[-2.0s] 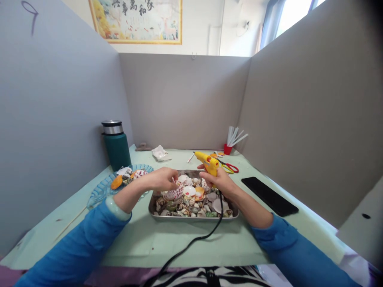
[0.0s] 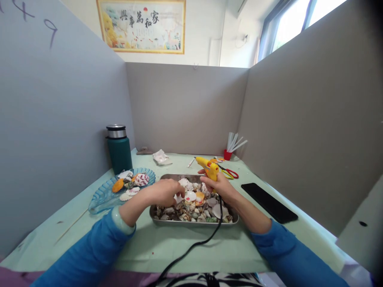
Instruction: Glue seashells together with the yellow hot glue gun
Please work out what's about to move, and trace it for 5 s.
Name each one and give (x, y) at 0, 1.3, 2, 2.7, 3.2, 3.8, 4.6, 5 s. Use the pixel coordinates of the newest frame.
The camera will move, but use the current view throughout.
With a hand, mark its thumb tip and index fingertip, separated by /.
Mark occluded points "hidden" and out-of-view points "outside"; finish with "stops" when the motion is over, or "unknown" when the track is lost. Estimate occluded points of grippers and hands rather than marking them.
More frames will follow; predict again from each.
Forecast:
round gray seashell: hidden hidden hidden hidden hidden (189, 196) (193, 208) (190, 196)
left hand: (174, 202)/(182, 198) (170, 202)/(175, 205) (173, 216)/(182, 208) (177, 202)/(180, 200) (189, 187)/(185, 187) (187, 199)/(193, 193) (189, 213)/(196, 202) (190, 204)/(193, 193)

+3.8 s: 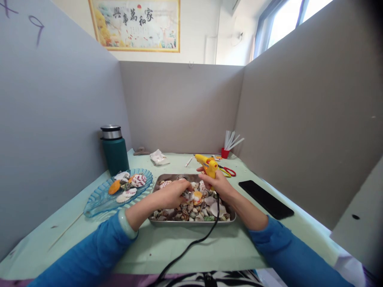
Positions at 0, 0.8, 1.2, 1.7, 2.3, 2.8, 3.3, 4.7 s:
round gray seashell: (187, 195) (191, 208) (187, 195) (189, 205) stops
left hand: (185, 199)/(191, 193) (187, 213)/(194, 202) (188, 204)/(191, 192) (175, 204)/(176, 205) (174, 209)/(176, 208) (179, 202)/(180, 201) (186, 197)/(184, 191) (189, 190)/(187, 189)
right hand: (200, 175)/(199, 172) (199, 176)/(198, 172) (199, 176)/(198, 173) (200, 176)/(198, 172) (199, 175)/(199, 172) (200, 175)/(199, 172) (199, 176)/(198, 173) (196, 183)/(194, 175)

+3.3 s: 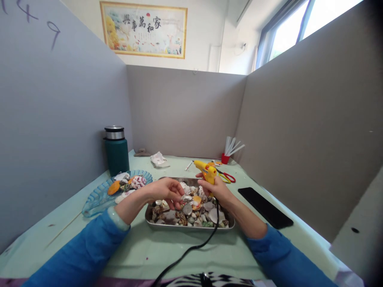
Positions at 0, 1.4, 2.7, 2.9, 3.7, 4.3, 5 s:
small white seashell: (182, 197) (187, 192) (195, 190) (195, 189) (193, 184) (193, 184) (189, 184)
left hand: (185, 201)/(183, 195) (189, 194)/(187, 193) (190, 200)/(195, 200) (188, 192)/(194, 192) (192, 189)/(191, 186) (195, 185)/(191, 185) (190, 184)/(192, 180)
right hand: (199, 180)/(198, 177) (196, 188)/(194, 179) (196, 186)/(194, 179) (195, 187)/(193, 179) (197, 181)/(199, 172) (196, 186)/(196, 175) (200, 184)/(197, 174)

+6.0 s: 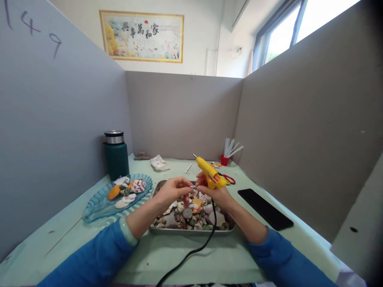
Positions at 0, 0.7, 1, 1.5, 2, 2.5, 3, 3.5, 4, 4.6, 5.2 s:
yellow hot glue gun: (211, 174) (210, 173) (209, 174) (208, 174) (202, 184) (202, 184) (202, 184) (202, 184) (200, 185) (200, 187) (199, 188)
small white seashell: (194, 187) (193, 186) (193, 186) (190, 181) (181, 176) stops
left hand: (194, 190)/(192, 187) (194, 190)/(194, 191) (192, 189)/(194, 191) (189, 183)/(190, 188) (183, 177)/(183, 181) stops
right hand: (198, 188)/(198, 177) (198, 186)/(198, 176) (198, 187)/(197, 177) (198, 186)/(196, 178) (201, 193)/(197, 189) (200, 193)/(197, 190) (201, 193)/(197, 189) (201, 192)/(198, 189) (201, 195)/(200, 193) (203, 195)/(197, 191) (203, 197)/(198, 194)

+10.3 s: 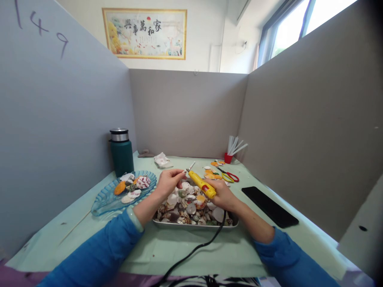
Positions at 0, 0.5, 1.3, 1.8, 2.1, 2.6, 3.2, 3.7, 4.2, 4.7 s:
yellow hot glue gun: (203, 185) (202, 186) (203, 183) (202, 186) (203, 184) (202, 186) (202, 186) (203, 184) (201, 186) (213, 170)
right hand: (206, 193)/(203, 191) (206, 196)/(202, 194) (206, 193)/(203, 191) (206, 194)/(200, 190) (207, 193)/(202, 191) (208, 195)/(200, 190) (207, 195)/(200, 190) (208, 194)/(201, 190) (207, 196)/(199, 191) (204, 179)/(203, 175)

